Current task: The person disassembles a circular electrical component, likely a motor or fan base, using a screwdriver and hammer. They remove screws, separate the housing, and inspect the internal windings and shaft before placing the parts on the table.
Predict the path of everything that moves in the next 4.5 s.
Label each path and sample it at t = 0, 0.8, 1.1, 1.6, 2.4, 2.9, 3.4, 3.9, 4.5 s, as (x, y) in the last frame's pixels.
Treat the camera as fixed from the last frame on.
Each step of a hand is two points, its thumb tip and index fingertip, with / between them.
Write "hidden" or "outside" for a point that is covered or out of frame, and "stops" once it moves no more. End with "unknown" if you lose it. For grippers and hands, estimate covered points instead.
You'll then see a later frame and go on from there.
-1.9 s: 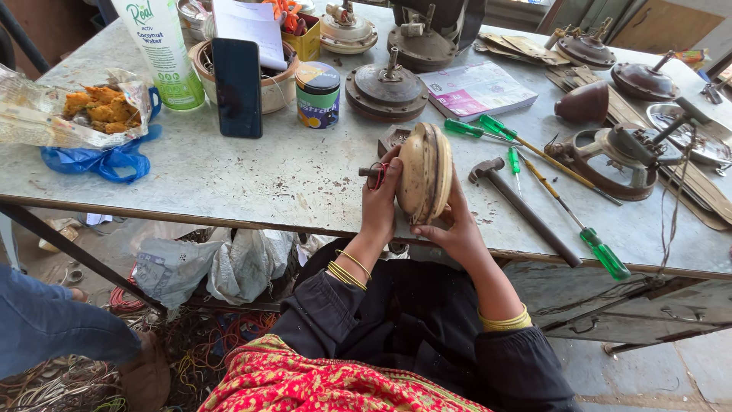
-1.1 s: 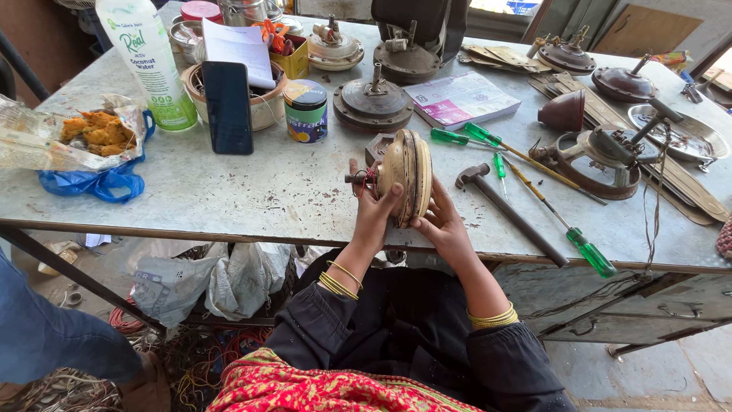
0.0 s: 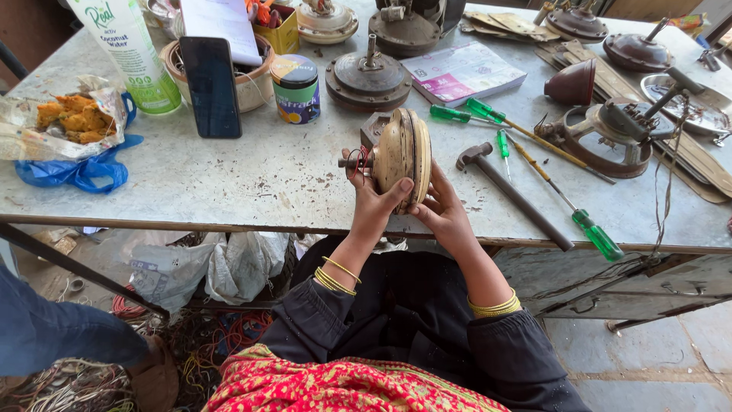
left hand: (407, 183)/(372, 149) (399, 177)/(370, 149) (378, 164)/(352, 144) (379, 160)/(360, 140) (365, 178)/(312, 153) (362, 177)/(307, 149) (385, 170)/(349, 144) (369, 163)/(376, 148) (363, 159)/(372, 149)
right hand: (411, 208)/(432, 160) (410, 207)/(430, 159) (410, 206)/(430, 161) (405, 194)/(425, 156) (420, 189)/(424, 154) (430, 188)/(430, 161) (434, 188)/(433, 161) (428, 191)/(428, 164) (424, 187)/(424, 166)

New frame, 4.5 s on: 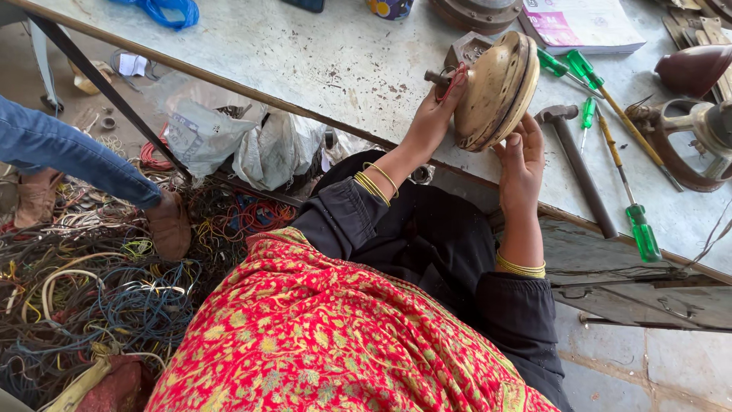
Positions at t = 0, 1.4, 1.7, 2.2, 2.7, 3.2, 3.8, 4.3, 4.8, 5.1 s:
cream round ceiling fan motor: (496, 92) (501, 94) (502, 94) (500, 92) (500, 91) (511, 103) (511, 99) stops
left hand: (461, 81)/(467, 73) (455, 92)/(455, 65) (456, 91)/(455, 64) (458, 86)/(456, 66) (466, 81)/(464, 66) (477, 110)/(426, 60) (505, 172)/(520, 60) (492, 162)/(516, 54) (487, 157)/(518, 54) (487, 164)/(519, 57)
right hand: (516, 135)/(521, 111) (524, 137)/(525, 113) (522, 137)/(525, 115) (521, 137)/(527, 114) (524, 134)/(529, 104) (519, 152)/(548, 98) (518, 151)/(542, 94) (496, 149)/(538, 92) stops

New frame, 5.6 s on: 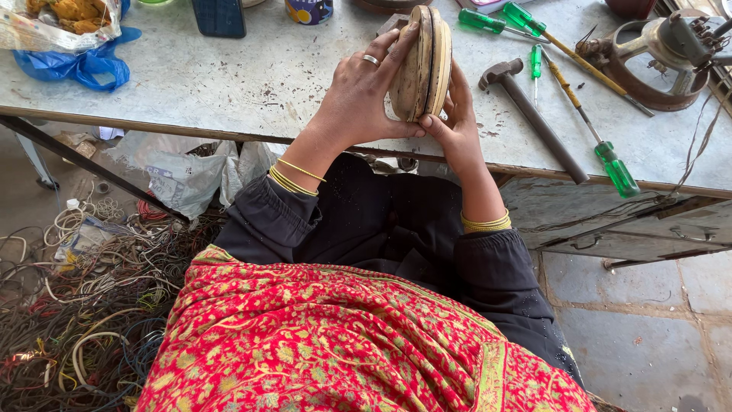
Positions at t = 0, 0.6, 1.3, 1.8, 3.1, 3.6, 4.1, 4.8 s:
cream round ceiling fan motor: (421, 66) (419, 63) (418, 72) (417, 71) (433, 89) (431, 89) (426, 89) (429, 95)
left hand: (422, 140)/(411, 31) (426, 140)/(401, 41) (379, 75)/(374, 60) (350, 72)/(350, 69) (449, 105)/(438, 16) (441, 128)/(440, 19) (427, 134)/(432, 13) (427, 151)/(437, 25)
right hand: (423, 120)/(452, 62) (425, 118)/(450, 61) (425, 123)/(452, 63) (424, 124)/(450, 65) (450, 65)/(447, 25) (449, 92)/(451, 30) (434, 117)/(451, 33) (449, 104)/(450, 41)

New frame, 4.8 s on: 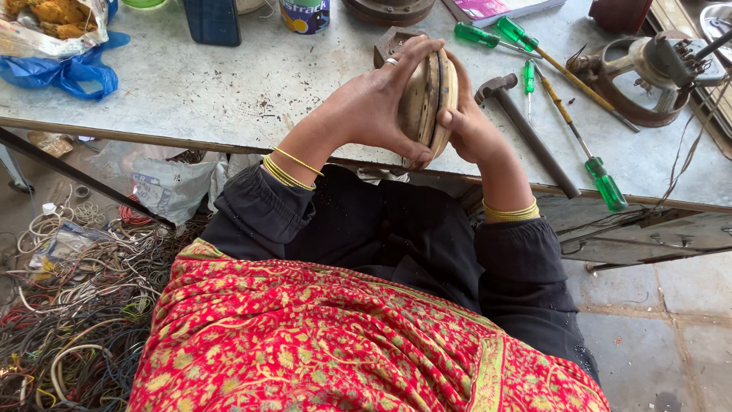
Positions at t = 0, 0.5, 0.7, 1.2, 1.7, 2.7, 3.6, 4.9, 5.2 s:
cream round ceiling fan motor: (427, 105) (427, 101) (425, 101) (420, 99) (421, 93) (422, 99) (425, 94) (392, 89) (419, 96)
left hand: (424, 160)/(436, 37) (399, 109)/(397, 41) (381, 132)/(377, 67) (386, 119)/(377, 86) (379, 100)/(373, 84) (413, 160)/(426, 31) (417, 159)/(430, 33) (404, 154)/(362, 48) (423, 168)/(391, 53)
right hand: (447, 115)/(447, 51) (435, 135)/(459, 49) (435, 138)/(459, 51) (438, 133)/(451, 50) (432, 125)/(451, 44) (429, 119)/(446, 33) (455, 103)/(468, 47) (399, 129)/(410, 42) (414, 120)/(441, 40)

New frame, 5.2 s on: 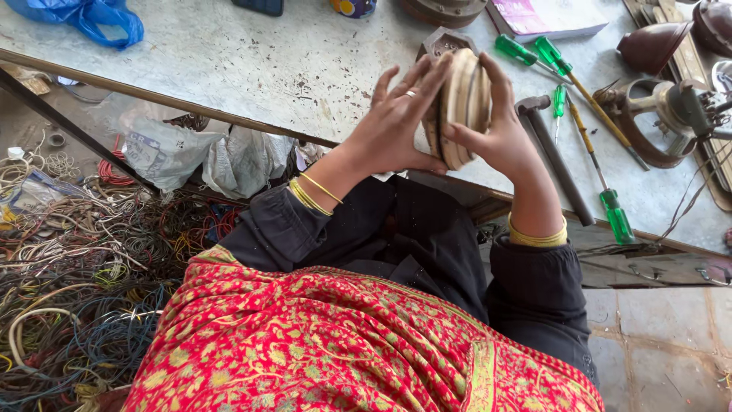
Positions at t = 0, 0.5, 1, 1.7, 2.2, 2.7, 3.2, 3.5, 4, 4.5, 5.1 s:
cream round ceiling fan motor: (457, 109) (508, 118) (512, 118) (498, 111) (493, 114) (488, 116) (485, 109) (486, 110) stops
left hand: (448, 182)/(443, 62) (487, 180)/(532, 78) (481, 183)/(535, 73) (480, 138)/(489, 36) (452, 123)/(452, 92) (443, 105)/(438, 110) (440, 109)/(448, 88) (439, 112)/(445, 88) (436, 92)/(443, 79) (446, 104)/(452, 96) (446, 102)/(446, 95)
right hand: (447, 132)/(487, 54) (524, 124)/(551, 59) (528, 126)/(550, 66) (542, 118)/(535, 57) (529, 123)/(523, 78) (523, 134)/(521, 79) (519, 123)/(513, 76) (523, 125)/(514, 73) (526, 128)/(516, 73) (527, 130)/(518, 74) (524, 125)/(518, 70)

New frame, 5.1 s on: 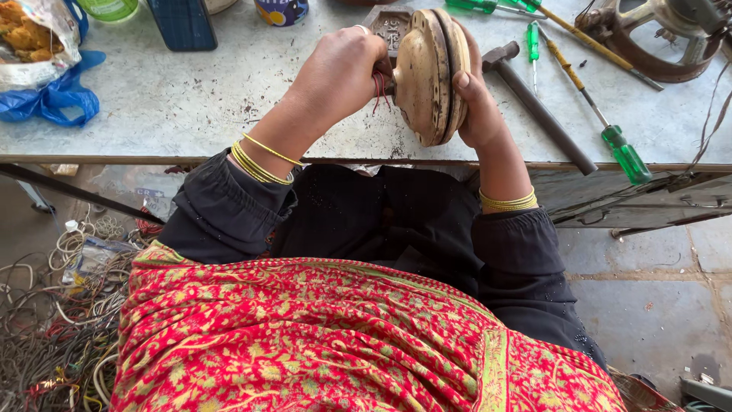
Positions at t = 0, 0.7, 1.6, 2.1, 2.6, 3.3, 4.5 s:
cream round ceiling fan motor: (430, 77) (433, 68) (408, 71) (413, 76) (423, 69) (423, 66) (429, 70)
left hand: (383, 76)/(381, 69) (391, 69)/(380, 43) (367, 54)/(402, 44) (372, 52)/(406, 37) (412, 95)/(414, 55) (404, 89)/(384, 53) (405, 106)/(396, 49)
right hand: (461, 77)/(451, 19) (459, 65)/(460, 17) (412, 135)/(450, 23) (423, 106)/(458, 17) (432, 78)/(460, 13) (425, 84)/(464, 11) (454, 72)/(465, 21)

